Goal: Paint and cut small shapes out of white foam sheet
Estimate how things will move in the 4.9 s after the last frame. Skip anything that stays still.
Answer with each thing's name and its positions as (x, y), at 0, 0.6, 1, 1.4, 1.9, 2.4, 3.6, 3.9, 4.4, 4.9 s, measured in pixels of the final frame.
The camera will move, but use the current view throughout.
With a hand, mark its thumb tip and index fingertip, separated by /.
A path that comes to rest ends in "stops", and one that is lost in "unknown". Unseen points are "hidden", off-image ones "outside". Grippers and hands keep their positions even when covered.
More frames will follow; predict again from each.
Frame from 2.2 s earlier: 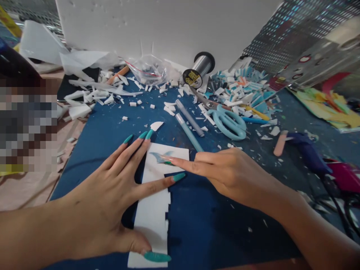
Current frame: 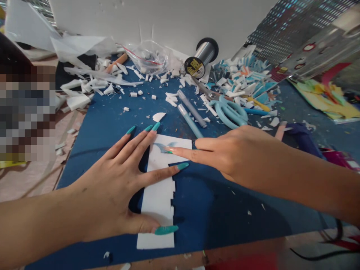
white L-shaped foam sheet with blue painted figure: (159, 187) (160, 187) (160, 188) (160, 188) (160, 186) (163, 178) (158, 141) (161, 142) (161, 142) (150, 141)
green craft knife: (187, 156) (194, 156) (201, 157) (203, 138) (205, 112) (216, 105) (203, 144) (205, 137) (201, 143) (201, 147)
left hand: (163, 220)/(177, 169) (160, 217)/(178, 168) (158, 215)/(177, 168) (157, 212)/(179, 169) (159, 210)/(178, 165) (157, 188)/(159, 127) (136, 163)/(165, 140) (149, 183)/(177, 161) (139, 187)/(171, 168) (153, 204)/(179, 166)
right hand: (207, 149)/(169, 147) (214, 150)/(175, 148) (226, 152)/(185, 150) unknown

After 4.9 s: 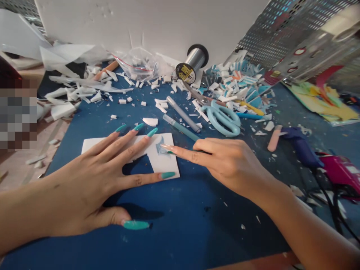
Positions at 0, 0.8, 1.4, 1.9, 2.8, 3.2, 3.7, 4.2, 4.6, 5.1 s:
green craft knife: (188, 156) (188, 155) (183, 155) (183, 154) (183, 155) (185, 157) (186, 160) (188, 163) stops
left hand: (135, 219)/(164, 177) (134, 217)/(162, 177) (135, 214)/(163, 178) (135, 215)/(163, 178) (136, 212)/(162, 177) (138, 212)/(163, 176) (137, 211)/(162, 176) (136, 211)/(162, 176) (138, 210)/(163, 176) (138, 215)/(162, 178)
right hand: (201, 148)/(169, 147) (199, 149)/(168, 149) (194, 151)/(164, 148) (195, 150)/(164, 149) (198, 152)/(164, 147) (203, 155)/(165, 149) (209, 156)/(168, 150) (210, 161)/(170, 151) (211, 166)/(171, 152) (206, 164)/(171, 152)

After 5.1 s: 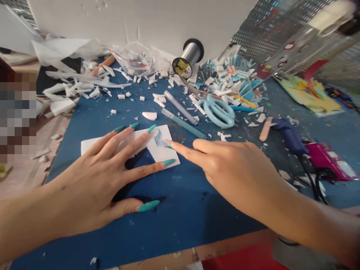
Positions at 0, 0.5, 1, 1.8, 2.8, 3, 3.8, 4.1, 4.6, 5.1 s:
white L-shaped foam sheet with blue painted figure: (134, 146) (134, 159) (134, 159) (134, 158) (133, 160) (131, 162) (135, 160) (131, 162) (131, 161) (138, 154)
green craft knife: (188, 153) (182, 151) (184, 153) (187, 155) (209, 148) (186, 142) (185, 139) (163, 167) (185, 136) (184, 147)
left hand: (143, 201)/(164, 166) (146, 214)/(167, 167) (146, 213)/(166, 168) (143, 206)/(167, 166) (142, 205)/(168, 168) (143, 205)/(167, 169) (139, 204)/(167, 168) (135, 167)/(136, 151) (122, 146)/(130, 147) (138, 197)/(164, 166)
right hand: (204, 152)/(171, 143) (198, 146)/(162, 142) (200, 148)/(164, 143) (209, 154)/(170, 144) (248, 158)/(199, 140) (215, 143)/(172, 132) (195, 138)/(172, 126) (179, 162)/(152, 153) (200, 138)/(171, 127) (205, 141)/(167, 140)

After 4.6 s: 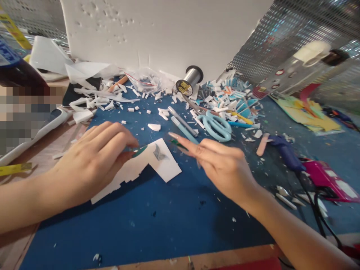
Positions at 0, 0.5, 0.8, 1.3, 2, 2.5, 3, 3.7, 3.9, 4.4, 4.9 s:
white L-shaped foam sheet with blue painted figure: (137, 166) (142, 160) stops
green craft knife: (184, 147) (183, 157) (183, 157) (185, 159) (180, 158) (181, 158) (180, 159) (182, 160) stops
left hand: (131, 153)/(137, 154) (140, 200)/(165, 173) (140, 199)/(165, 173) (139, 199)/(164, 173) (138, 197)/(164, 172) (138, 198)/(164, 172) (138, 198)/(164, 173) (140, 195)/(163, 172) (139, 194)/(164, 172) (139, 194)/(163, 171) (140, 201)/(165, 172)
right hand: (197, 150)/(172, 139) (202, 153)/(168, 150) (201, 153)/(168, 149) (200, 155)/(167, 150) (191, 152)/(168, 151) (189, 153)/(169, 151) (187, 151)/(171, 153) (192, 155)/(170, 153) (191, 154)/(170, 153) (197, 158)/(169, 152) (195, 157)/(170, 153)

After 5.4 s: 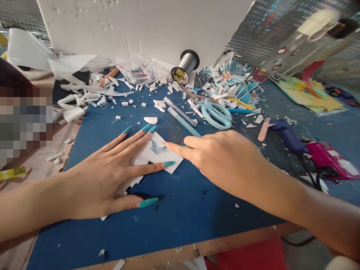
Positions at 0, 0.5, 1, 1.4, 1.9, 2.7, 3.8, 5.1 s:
green craft knife: (183, 152) (183, 152) (184, 153) (184, 154) (185, 155) (188, 159) (193, 150) (190, 135)
left hand: (141, 198)/(165, 166) (144, 193)/(165, 165) (146, 195)/(165, 165) (144, 196)/(164, 165) (144, 194)/(164, 164) (142, 190)/(164, 165) (138, 188)/(164, 166) (134, 188)/(161, 151)
right hand: (195, 147)/(166, 143) (196, 150)/(168, 145) (198, 152)/(168, 145) (206, 158)/(168, 144) (210, 166)/(169, 145) (213, 172)/(172, 148) (205, 145)/(173, 148) (201, 135)/(179, 123)

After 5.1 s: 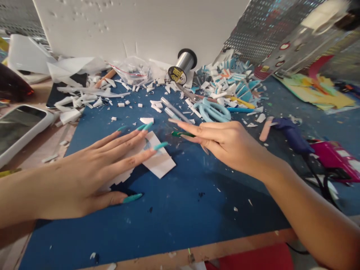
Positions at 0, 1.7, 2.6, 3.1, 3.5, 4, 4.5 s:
white L-shaped foam sheet with blue painted figure: (135, 160) (149, 150) (146, 143) stops
green craft knife: (185, 135) hidden (184, 158) (184, 160) (183, 160) (181, 155) (183, 152)
left hand: (127, 189)/(153, 152) (128, 207)/(159, 175) (131, 206)/(160, 185) (130, 203)/(160, 184) stops

